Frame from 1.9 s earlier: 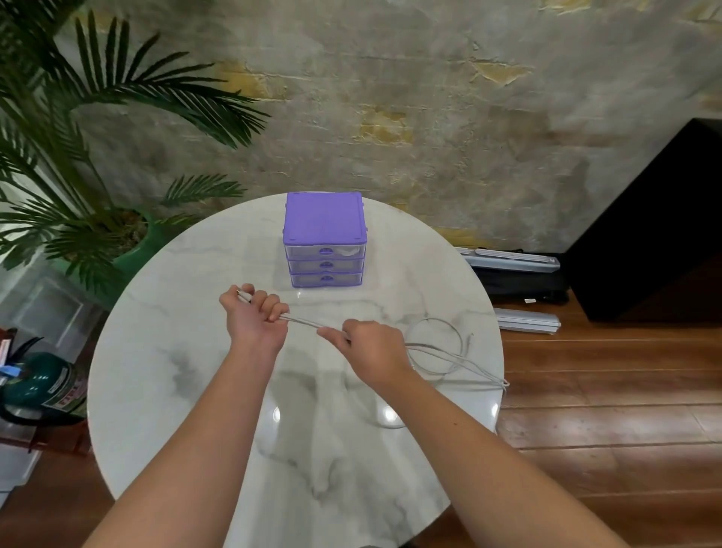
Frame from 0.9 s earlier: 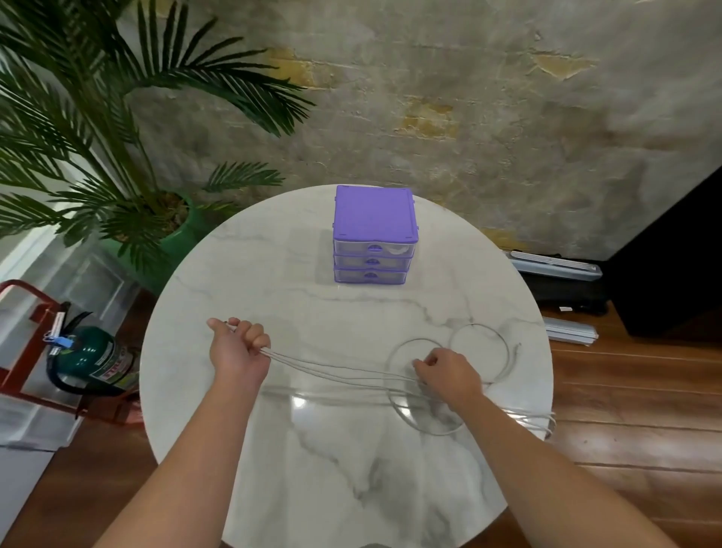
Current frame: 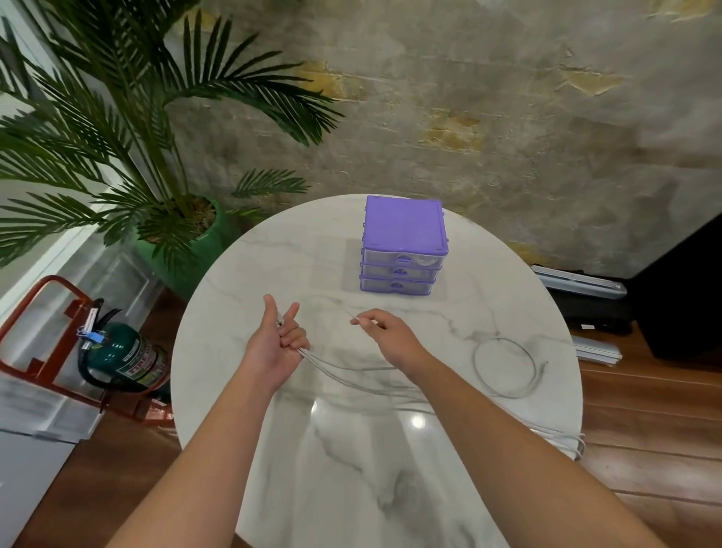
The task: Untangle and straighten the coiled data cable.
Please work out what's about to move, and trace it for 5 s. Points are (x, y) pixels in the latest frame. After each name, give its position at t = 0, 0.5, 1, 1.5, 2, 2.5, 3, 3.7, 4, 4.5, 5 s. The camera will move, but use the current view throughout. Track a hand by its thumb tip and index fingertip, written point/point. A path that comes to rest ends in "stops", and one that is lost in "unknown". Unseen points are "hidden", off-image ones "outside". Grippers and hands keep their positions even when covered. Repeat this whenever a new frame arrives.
bundle of white data cables: (378, 390) (381, 387) (380, 384) (380, 380) (376, 360) (367, 335) (361, 342) (375, 354) (374, 354) (376, 355) (383, 348)
single white data cable: (474, 375) (480, 362) (483, 363) (489, 363) (489, 364) (488, 361) (488, 360) (491, 362) (488, 369) hidden hidden
left hand: (267, 295)/(301, 304) (297, 290)/(298, 303) (290, 293)/(313, 297) (299, 280)/(323, 283) (291, 274)/(309, 281) (246, 272)/(272, 278) (247, 290)/(258, 302) (216, 285)/(230, 295) (209, 287)/(221, 297) (209, 287)/(225, 302) (389, 328)/(389, 327)
right hand: (364, 320)/(353, 323) (369, 333)/(364, 341) (369, 343)/(364, 353) (344, 325)/(340, 328) (352, 314)/(368, 333) (370, 315)/(382, 330) (376, 336)/(380, 353) (430, 348)/(440, 383) (423, 351)/(447, 381) (446, 347)/(465, 385) (412, 327)/(416, 353)

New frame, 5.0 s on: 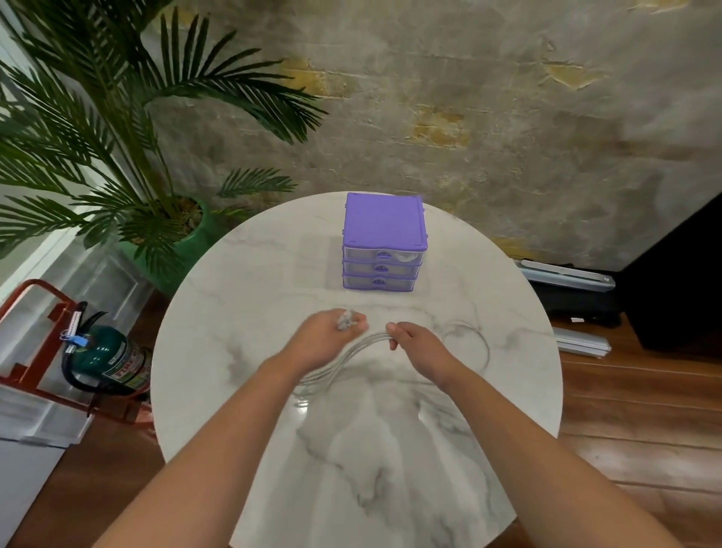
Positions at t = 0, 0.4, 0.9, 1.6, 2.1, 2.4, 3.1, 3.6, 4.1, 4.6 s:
bundle of white data cables: (361, 345) (376, 345) (397, 325) (432, 331) (440, 320) (448, 318) (444, 346) (451, 321) (416, 327) (427, 334)
left hand: (366, 325)/(367, 324) (393, 328)/(387, 343) (364, 308)/(362, 322) (356, 314)/(357, 328) (356, 312)/(362, 325) (362, 308)/(369, 320) (384, 324)/(388, 336) (407, 322)/(412, 337) (417, 316)/(413, 330) (425, 327)/(421, 340)
right hand: (390, 323)/(394, 349) (395, 317)/(398, 348) (450, 350)/(456, 356) (516, 366)/(530, 379) (553, 369)/(546, 371) (563, 364)/(552, 361) (576, 397)/(559, 393) (563, 389)/(555, 388) (428, 330)/(435, 330) (476, 323)/(474, 350)

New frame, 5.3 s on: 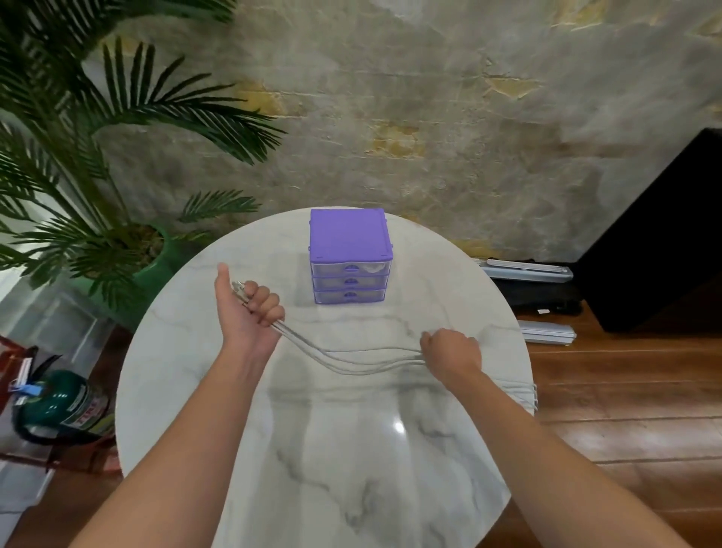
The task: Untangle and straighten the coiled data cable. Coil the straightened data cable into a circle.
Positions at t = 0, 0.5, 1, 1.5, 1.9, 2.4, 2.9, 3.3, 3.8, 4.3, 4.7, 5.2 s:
bundle of white data cables: (372, 363) (367, 339) (385, 335) (375, 363) (376, 357) (365, 336) (341, 318) (360, 307) (350, 313) (335, 322) (333, 322) (336, 309)
left hand: (229, 262)/(248, 297) (223, 270)/(234, 292) (248, 303)/(260, 326) (253, 302)/(258, 324) (238, 293)/(264, 311) (336, 299)/(348, 322) (337, 300)/(322, 333) (292, 283)/(292, 306) (298, 284)/(308, 310) (315, 283)/(325, 305) (310, 287)/(317, 312) (312, 281)/(316, 305)
right hand: (434, 338)/(435, 346) (326, 320)/(363, 351) (439, 309)/(443, 342) (317, 339)/(324, 362) (328, 336)/(323, 351) (332, 327)/(334, 348) (344, 306)/(353, 328) (395, 322)/(396, 343) (376, 332)/(380, 355) (325, 320)/(335, 344) (345, 316)/(347, 334) (340, 316)/(353, 327)

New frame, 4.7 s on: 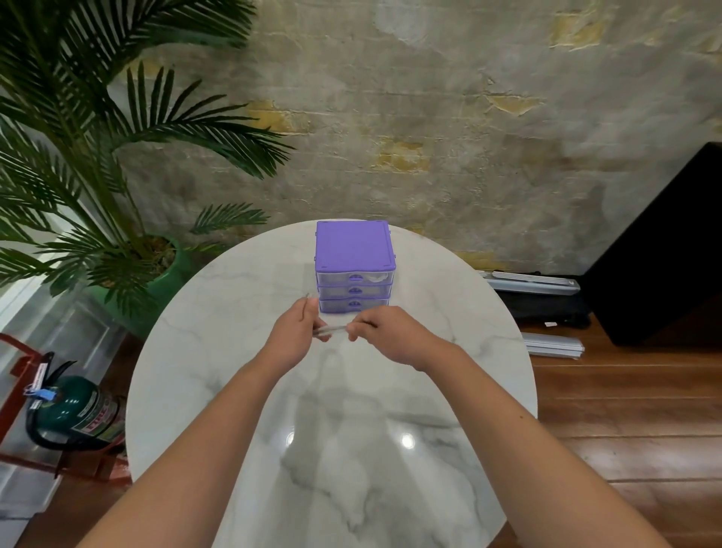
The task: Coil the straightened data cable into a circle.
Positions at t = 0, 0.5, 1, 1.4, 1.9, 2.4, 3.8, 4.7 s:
bundle of white data cables: (336, 329) (339, 316) (340, 333) (360, 335) (359, 340) (355, 337) (358, 344) (364, 335)
left hand: (315, 295)/(321, 319) (317, 289)/(321, 312) (337, 312)/(342, 339) (345, 309)/(335, 325) (343, 303)/(344, 324) (338, 295)/(345, 321) (348, 306)/(354, 330) (348, 317)/(326, 329)
right hand: (348, 322)/(350, 341) (343, 322)/(356, 333) (354, 317)/(356, 332) (353, 313)/(364, 323) (359, 312)/(375, 329) (356, 304)/(349, 296) (357, 306)/(367, 331) (370, 296)/(380, 316)

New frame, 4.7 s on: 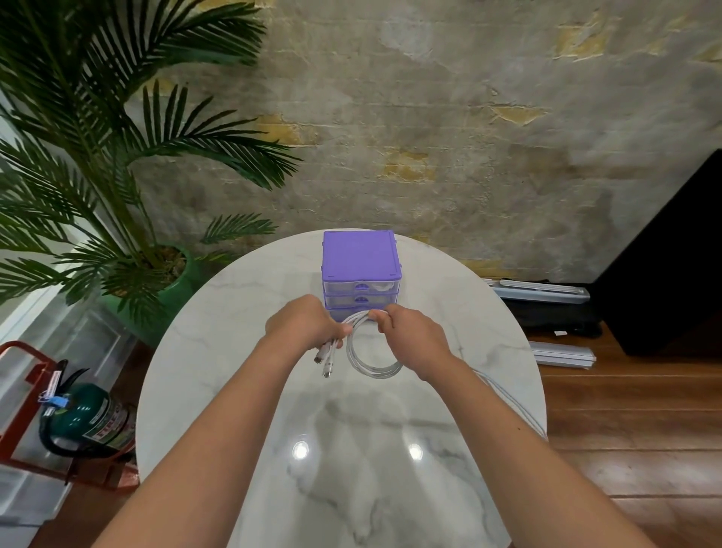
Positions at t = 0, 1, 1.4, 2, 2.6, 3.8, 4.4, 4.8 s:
bundle of white data cables: (370, 345) (372, 332) (373, 333) (372, 333) (362, 336) (353, 328) (355, 321) (338, 325)
left hand: (354, 326)/(332, 338) (371, 320)/(338, 312) (368, 324)/(372, 319) (363, 315)/(364, 321) (350, 304)/(344, 340) (331, 290)/(343, 318) (323, 286)/(338, 312) (301, 289)/(312, 313)
right hand: (376, 305)/(386, 325) (384, 293)/(383, 321) (388, 290)/(388, 316) (386, 290)/(388, 316) (377, 299)/(376, 326) (369, 293)/(359, 313) (352, 353)/(364, 327) (373, 346)/(385, 367)

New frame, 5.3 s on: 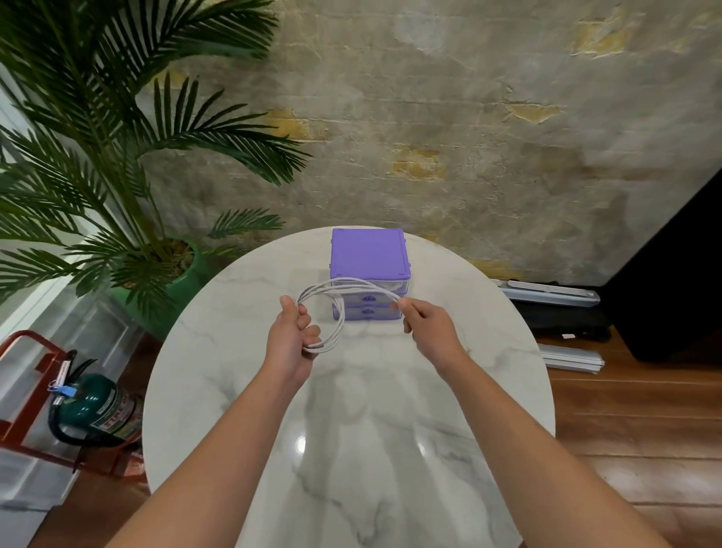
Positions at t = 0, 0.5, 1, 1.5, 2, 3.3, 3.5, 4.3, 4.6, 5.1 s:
bundle of white data cables: (336, 307) (345, 308) (349, 308) (345, 306) (355, 305) (350, 310) (337, 296) (335, 302) (328, 308) (334, 300)
left hand: (285, 295)/(303, 313) (307, 290)/(325, 309) (309, 282)/(335, 307) (305, 282)/(330, 307) (319, 279)/(337, 298) (303, 270)/(311, 295) (279, 267)/(296, 290) (264, 272)/(275, 285) (273, 262)/(284, 275) (307, 258)/(310, 288)
right hand: (404, 299)/(390, 308) (373, 308)/(363, 329) (350, 320)/(337, 320) (346, 321)/(352, 304) (338, 310)/(341, 324) (370, 297)/(361, 293) (370, 307)/(370, 296) (393, 311)/(412, 332) (379, 381)/(395, 373) (332, 309)/(334, 336)

